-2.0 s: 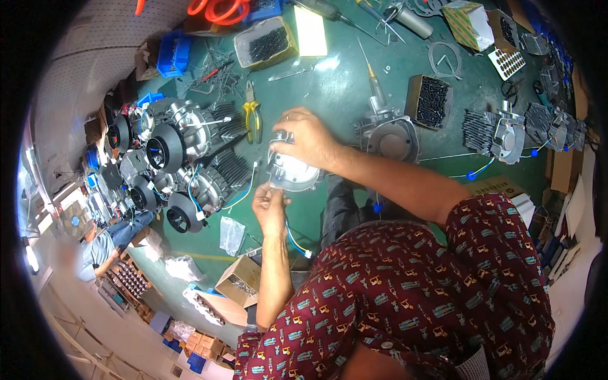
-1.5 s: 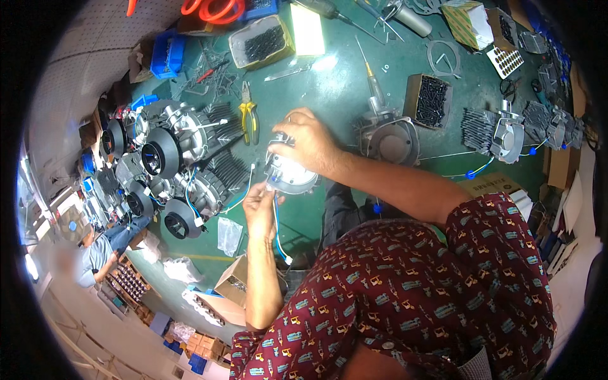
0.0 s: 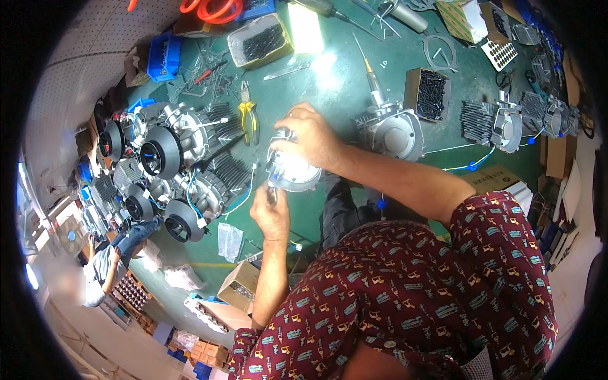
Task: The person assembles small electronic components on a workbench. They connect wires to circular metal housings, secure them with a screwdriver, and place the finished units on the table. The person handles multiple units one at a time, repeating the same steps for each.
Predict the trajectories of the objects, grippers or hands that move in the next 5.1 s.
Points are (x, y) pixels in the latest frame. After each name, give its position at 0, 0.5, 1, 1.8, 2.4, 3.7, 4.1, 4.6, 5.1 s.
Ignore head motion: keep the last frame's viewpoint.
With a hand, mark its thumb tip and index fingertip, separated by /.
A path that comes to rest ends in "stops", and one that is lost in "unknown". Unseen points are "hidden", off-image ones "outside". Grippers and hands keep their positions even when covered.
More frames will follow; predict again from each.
wire lead with blue grommet and white plug: (290, 240) (285, 239) (275, 236) (287, 227) hidden (289, 222) (285, 226) (290, 217) (282, 230)

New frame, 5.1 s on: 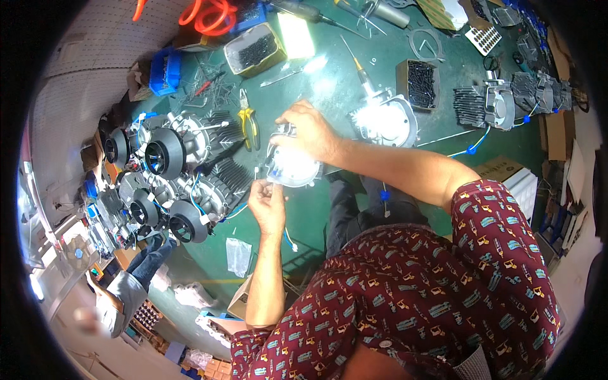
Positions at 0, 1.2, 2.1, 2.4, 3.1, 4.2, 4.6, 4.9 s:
wire lead with blue grommet and white plug: (287, 231) hidden hidden hidden (308, 213) (307, 214) hidden hidden
left hand: (278, 183)/(274, 185) (281, 186)/(278, 188) (283, 188)/(279, 186) (282, 192)/(275, 180) (281, 185)/(278, 182) (281, 185)/(288, 190) stops

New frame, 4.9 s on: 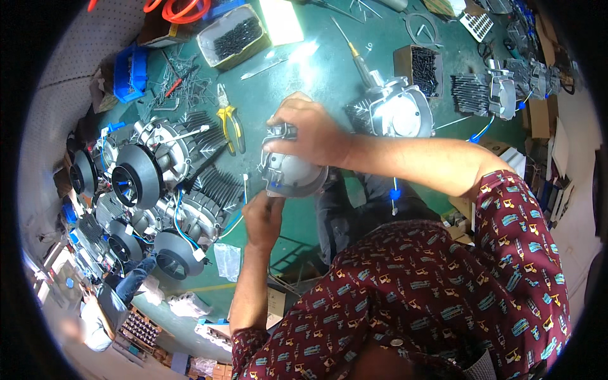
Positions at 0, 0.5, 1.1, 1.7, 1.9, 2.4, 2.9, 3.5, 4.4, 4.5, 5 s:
wire lead with blue grommet and white plug: hidden hidden (318, 209) (317, 220) (316, 224) (315, 233) (321, 223) (327, 211) (330, 227) stops
wire lead with blue grommet and white plug: (395, 194) (395, 194) (395, 194) (395, 194) (395, 194) (395, 194) (395, 194) (395, 194) (385, 183) (387, 182) (404, 192)
left hand: (280, 198)/(279, 197) (283, 194)/(284, 200) (283, 190)/(284, 200) (279, 193)/(280, 196) (277, 193)/(275, 197) (272, 193)/(280, 200) (283, 195)/(287, 206) (274, 184)/(284, 187) (380, 185)/(370, 176) (381, 184)/(372, 175) (387, 187)/(386, 182)
right hand: (272, 151)/(273, 126) (275, 150)/(277, 124) (277, 149)/(278, 124) (269, 150)/(270, 124) (269, 151)/(270, 123) (270, 153)/(269, 127) (271, 155)/(268, 130) (270, 146)/(270, 120) (383, 192)/(379, 190) (382, 192)/(377, 191) (404, 194)/(402, 190)

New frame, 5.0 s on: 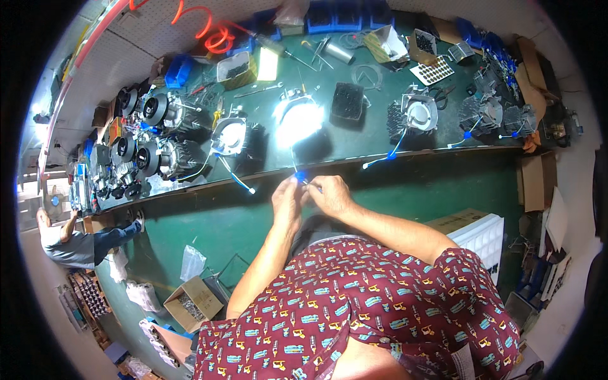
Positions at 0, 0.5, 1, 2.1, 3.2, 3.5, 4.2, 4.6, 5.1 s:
round silver finned metal housing: (300, 117) (300, 117) (300, 117) (299, 133) stops
wire lead with blue grommet and white plug: (300, 177) (296, 171) (298, 185) (303, 181) (307, 198) (303, 188) (301, 185) (301, 182) (308, 182)
left hand: (295, 179)/(298, 178) (292, 151)/(296, 151) (294, 150)/(291, 151) (285, 159)/(286, 157) (289, 168)/(283, 164) (287, 164)/(283, 160) (285, 158)/(284, 160) (284, 156)/(282, 157) (286, 163)/(294, 169)
right hand: (308, 187)/(313, 190) (306, 193)/(313, 191) (308, 150)/(310, 142) (290, 118)/(289, 107) stops

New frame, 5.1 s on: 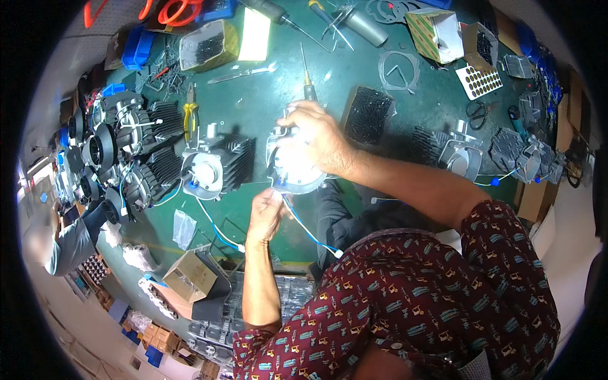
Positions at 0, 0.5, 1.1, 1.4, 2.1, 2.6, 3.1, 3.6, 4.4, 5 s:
wire lead with blue grommet and white plug: (306, 229) (315, 207) (306, 219) (319, 224) (308, 231) (311, 224) (319, 218) (319, 218) (315, 200) (296, 226)
left hand: (280, 193)/(290, 195) (282, 192)/(282, 190) (280, 191)/(271, 190) (278, 189)/(272, 188) (275, 189)/(268, 188) (277, 189)/(272, 186) (275, 190)/(270, 186) (273, 188)/(277, 191) (279, 189)/(279, 192) (265, 182)/(273, 190)

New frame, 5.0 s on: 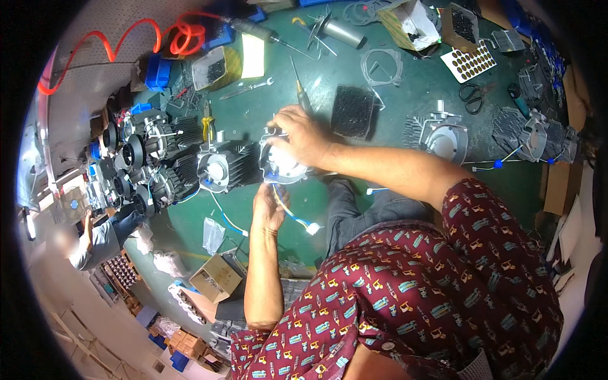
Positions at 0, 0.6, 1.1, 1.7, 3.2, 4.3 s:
round silver finned metal housing: (444, 141) (444, 141) (444, 141) (444, 141) (412, 141) (417, 149)
wire lead with blue grommet and white plug: (289, 212) (301, 211) stops
wire lead with blue grommet and white plug: (382, 189) (382, 189) (396, 180) (400, 187) (415, 207) (413, 216)
left hand: (269, 179)/(276, 185) (355, 194)/(354, 201) (390, 177)/(385, 178) (395, 172)/(395, 170) (393, 166)/(391, 163) (395, 172)/(391, 170)
right hand: (271, 141)/(273, 126) (375, 202)/(381, 201) (383, 186)/(380, 179) (405, 207)/(408, 206) (402, 117)/(402, 104) (406, 128)/(408, 112)

